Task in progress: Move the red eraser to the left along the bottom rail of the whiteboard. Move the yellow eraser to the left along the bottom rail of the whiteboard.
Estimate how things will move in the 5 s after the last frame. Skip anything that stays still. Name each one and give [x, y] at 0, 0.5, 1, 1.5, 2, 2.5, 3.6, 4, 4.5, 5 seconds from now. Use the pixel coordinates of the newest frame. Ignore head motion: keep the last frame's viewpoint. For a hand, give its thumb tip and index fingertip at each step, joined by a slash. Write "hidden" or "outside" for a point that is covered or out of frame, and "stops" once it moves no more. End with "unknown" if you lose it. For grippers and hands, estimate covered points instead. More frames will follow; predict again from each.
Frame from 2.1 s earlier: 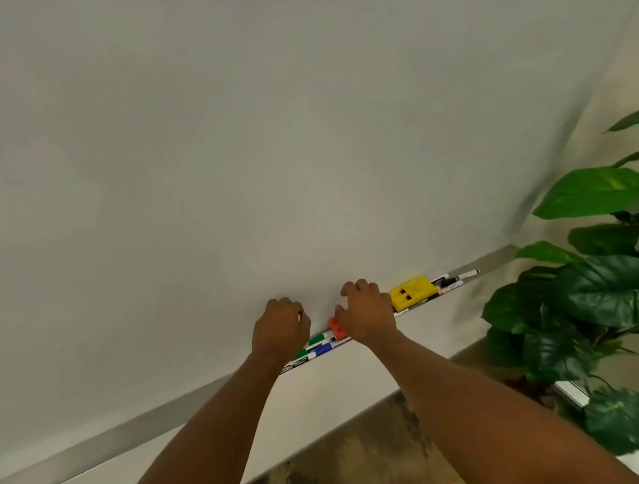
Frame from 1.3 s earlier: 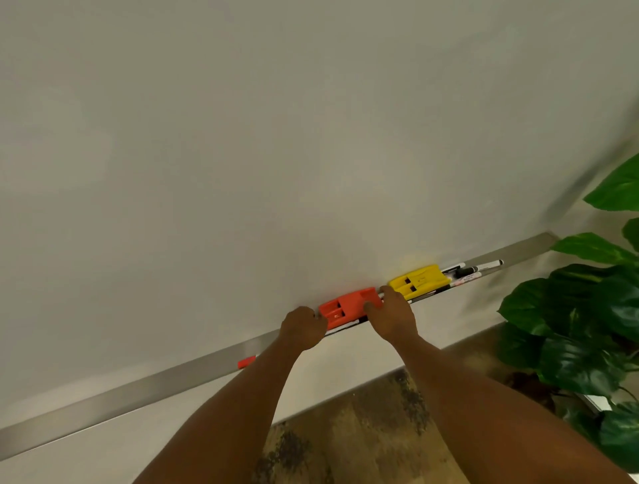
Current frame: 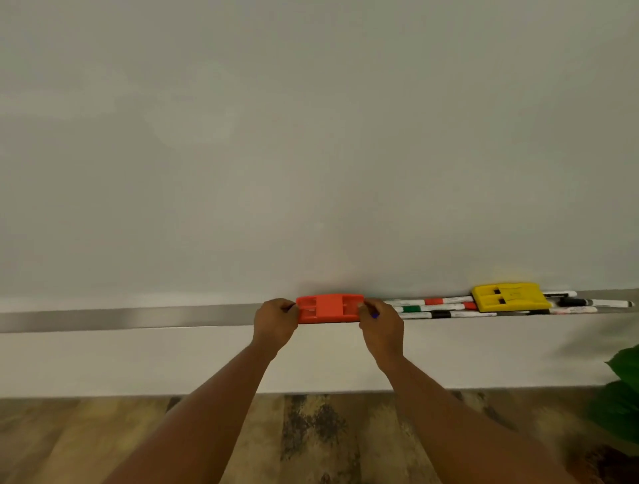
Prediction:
red eraser: [330, 308] [201, 310] [69, 312] [20, 314] [27, 319] stops
left hand: [294, 308]/[301, 316] [158, 312]/[165, 312] [15, 318]/[25, 314] outside outside outside [141, 296]/[144, 303] [259, 301]/[265, 296] [385, 299]/[388, 289] [468, 304]/[456, 309]
right hand: [362, 306]/[361, 302] [227, 307]/[228, 305] [94, 320]/[85, 326] [37, 318]/[23, 317] [45, 325]/[39, 324] [37, 326]/[32, 318] [168, 295]/[169, 284] [279, 294]/[278, 290] [407, 296]/[406, 294] [513, 301]/[515, 299]

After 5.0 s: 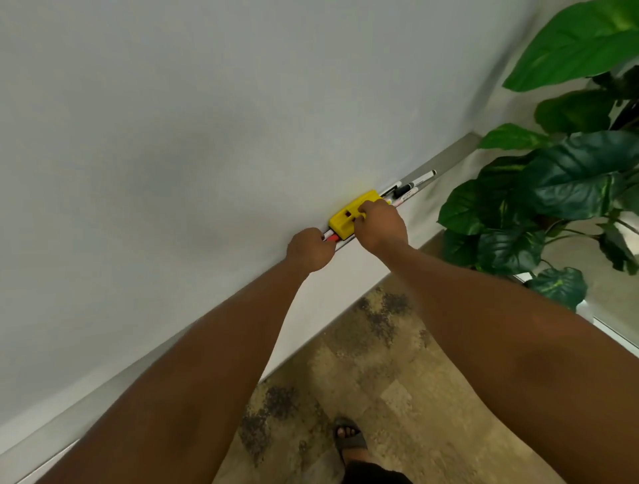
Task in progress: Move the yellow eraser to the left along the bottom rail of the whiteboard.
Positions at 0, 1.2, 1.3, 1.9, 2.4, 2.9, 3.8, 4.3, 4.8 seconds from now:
yellow eraser: [352, 214] [307, 244] [284, 255] [96, 377] outside outside outside outside outside
left hand: [330, 241]/[322, 253] [276, 264]/[277, 276] [245, 282]/[249, 293] outside outside outside outside outside [19, 432]/[37, 414]
right hand: [362, 217]/[363, 214] [326, 237]/[333, 239] [300, 252]/[308, 254] [82, 404]/[101, 392] outside outside outside outside [44, 395]/[39, 393]

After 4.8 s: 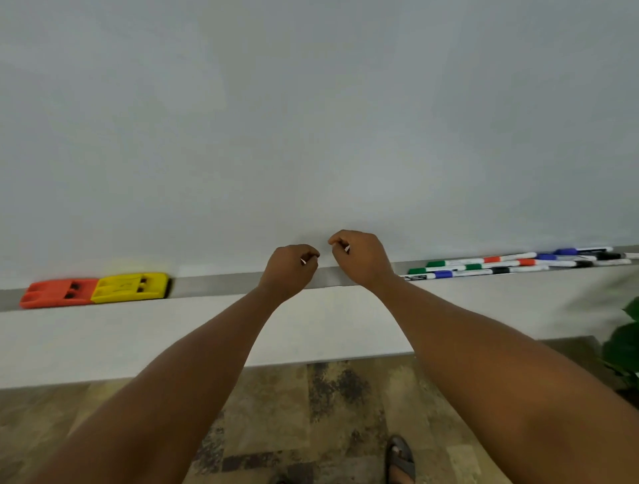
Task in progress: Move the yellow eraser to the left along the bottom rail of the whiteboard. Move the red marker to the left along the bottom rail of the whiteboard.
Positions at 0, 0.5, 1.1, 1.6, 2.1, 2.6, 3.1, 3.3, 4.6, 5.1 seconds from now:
red marker with black label: [410, 277] [410, 277] [410, 277] [415, 266] [514, 259] [527, 255] [531, 255] [532, 255] [530, 254] [512, 252]
red-capped white marker: [508, 257] [508, 257] [508, 257] [508, 257] [508, 257] [521, 255] [520, 253] [521, 253] [522, 253] [506, 249]
red-capped white marker: [545, 262] [545, 262] [545, 262] [545, 262] [545, 262] [545, 262] [545, 259] [547, 259] [564, 268] [535, 259]
left hand: [313, 258]/[318, 255] [401, 272]/[402, 265] [399, 275]/[399, 275] [413, 271]/[407, 266] [498, 258]/[498, 255] [505, 261]/[506, 255] [503, 261]/[508, 253] [505, 261]/[508, 253] [506, 260]/[509, 250] [494, 252]/[492, 245]
right hand: [338, 244]/[330, 243] [440, 253]/[430, 252] [516, 260]/[507, 260] [537, 262]/[529, 260] [569, 269]/[561, 262] [564, 270]/[551, 260] [567, 263]/[554, 258] [564, 262]/[551, 256] [568, 277]/[563, 267] [543, 269]/[536, 257]

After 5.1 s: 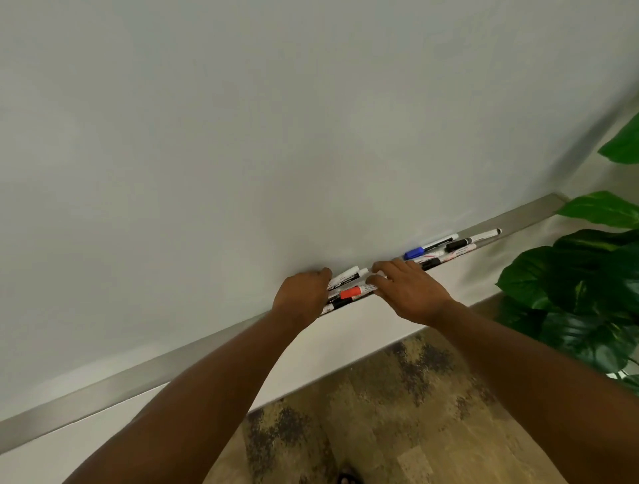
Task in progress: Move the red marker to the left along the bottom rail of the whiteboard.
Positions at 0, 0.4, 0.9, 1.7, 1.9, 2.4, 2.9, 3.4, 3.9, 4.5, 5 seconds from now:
red marker with black label: [342, 283] [276, 303] [119, 376] outside outside outside outside outside outside outside [3, 445]
red-capped white marker: [342, 276] [285, 292] [142, 356] outside outside outside outside outside outside outside outside
red-capped white marker: [360, 289] [280, 313] [108, 367] outside outside outside outside outside outside outside [12, 422]
left hand: [325, 288]/[325, 278] [268, 322]/[263, 305] [100, 385]/[105, 368] outside outside outside outside outside outside outside outside
right hand: [380, 291]/[371, 278] [316, 318]/[298, 296] [163, 349]/[147, 337] outside outside outside outside/[0, 411] outside outside outside [12, 433]/[4, 438]

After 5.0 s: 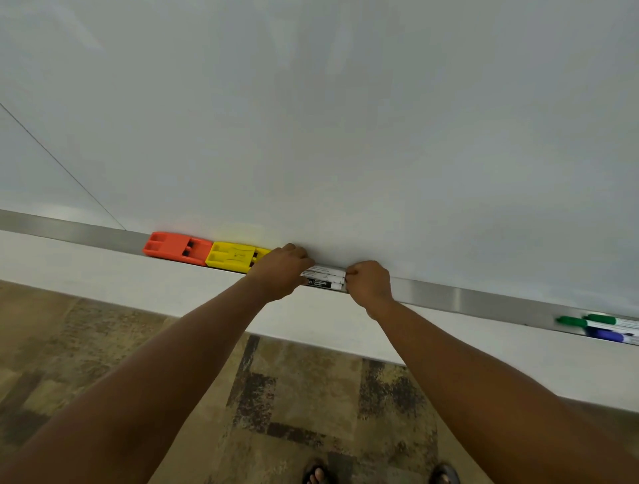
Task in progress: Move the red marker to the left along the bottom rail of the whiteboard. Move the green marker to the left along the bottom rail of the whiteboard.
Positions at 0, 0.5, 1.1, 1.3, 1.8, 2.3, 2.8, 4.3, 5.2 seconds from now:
red marker with black label: [321, 283] [321, 284] [281, 277] stops
red-capped white marker: [323, 276] [323, 277] [287, 271] stops
red-capped white marker: [326, 270] [325, 271] [293, 265] stops
green-capped white marker: [594, 324] [594, 324] [594, 324] [594, 324] [594, 324] [611, 325] [631, 319] outside [545, 304]
green-capped white marker: [614, 320] [614, 320] [614, 320] [614, 320] [614, 320] [614, 320] [614, 320] [604, 308] [511, 293]
green marker with black label: outside outside outside outside outside outside outside outside [616, 307]
left hand: [307, 277]/[312, 260] [306, 279]/[315, 262] [384, 275]/[386, 266] [431, 283]/[433, 275] [595, 322]/[579, 323] [592, 325]/[600, 314] [626, 326]/[619, 313] [616, 321]/[623, 307] [509, 302]/[517, 295]
right hand: [352, 282]/[342, 282] [355, 281]/[346, 279] [453, 299]/[437, 289] [515, 310]/[496, 297] outside outside outside outside outside

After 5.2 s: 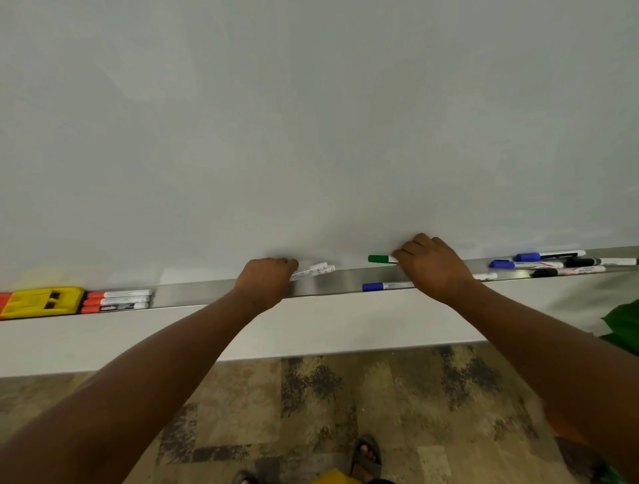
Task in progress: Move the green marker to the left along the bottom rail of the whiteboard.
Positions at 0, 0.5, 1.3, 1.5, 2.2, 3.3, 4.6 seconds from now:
green-capped white marker: [316, 272] [238, 286] [184, 302] [178, 302] [178, 302] [160, 303] [182, 302]
green-capped white marker: [310, 268] [235, 282] [184, 297] [179, 290] [184, 295] [161, 296] [180, 295]
green marker with black label: [386, 259] [281, 274] [210, 286] [202, 279] [192, 279] [158, 290] [182, 288]
left hand: [281, 280]/[288, 271] [210, 288]/[218, 282] [149, 297]/[174, 290] [146, 295]/[166, 288] [143, 295]/[166, 287] [110, 303]/[133, 286] [163, 298]/[170, 281]
right hand: [417, 269]/[403, 257] [311, 279]/[300, 272] [241, 290]/[233, 285] [232, 284]/[224, 280] [218, 287]/[210, 280] [186, 297]/[179, 289] [226, 286]/[229, 290]

